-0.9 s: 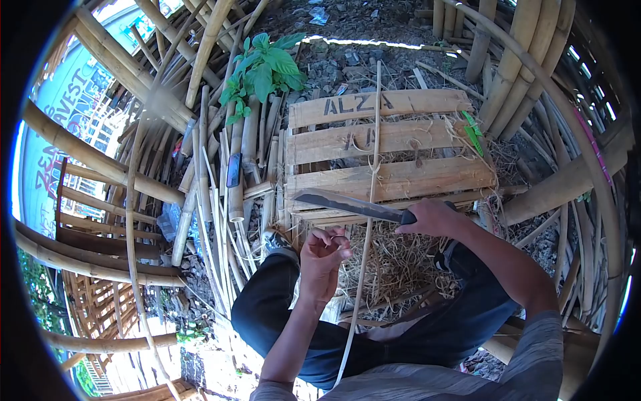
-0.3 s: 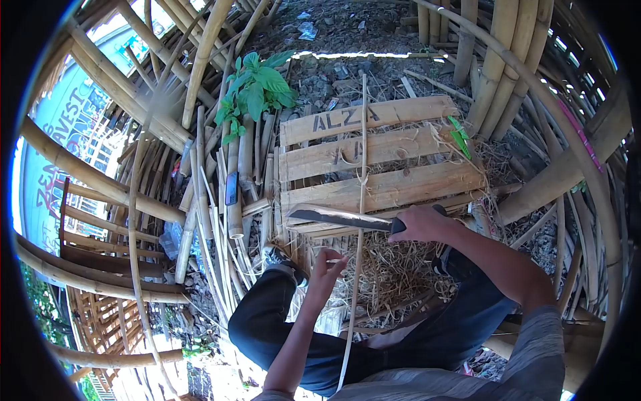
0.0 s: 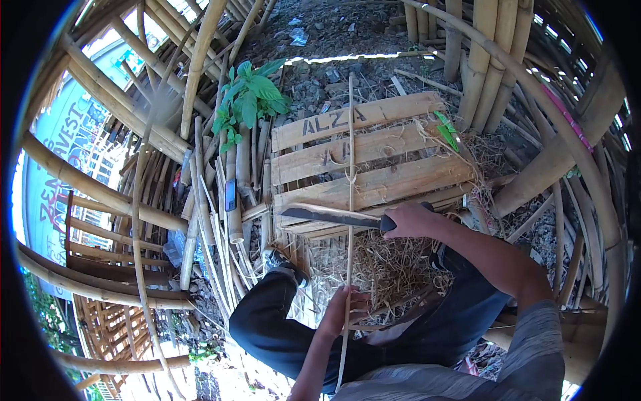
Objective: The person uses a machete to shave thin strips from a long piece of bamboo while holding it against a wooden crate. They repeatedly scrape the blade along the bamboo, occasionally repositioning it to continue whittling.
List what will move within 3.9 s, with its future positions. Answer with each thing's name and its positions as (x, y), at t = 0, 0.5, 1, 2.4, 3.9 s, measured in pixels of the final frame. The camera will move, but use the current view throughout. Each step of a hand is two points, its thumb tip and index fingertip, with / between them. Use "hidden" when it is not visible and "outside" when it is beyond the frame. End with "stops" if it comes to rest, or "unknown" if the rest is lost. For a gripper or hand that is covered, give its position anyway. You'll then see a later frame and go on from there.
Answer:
machete with black handle: (356, 221) (355, 219) (359, 220) (356, 218) (343, 255)
left hand: (345, 287)/(358, 289) (343, 301)/(351, 310) (344, 301)/(354, 311) (344, 278)/(348, 293) (334, 322)/(334, 339)
right hand: (387, 239)/(394, 219) (393, 232)/(393, 220) (391, 233)/(392, 219) (385, 235)/(391, 220) (376, 263)/(393, 242)

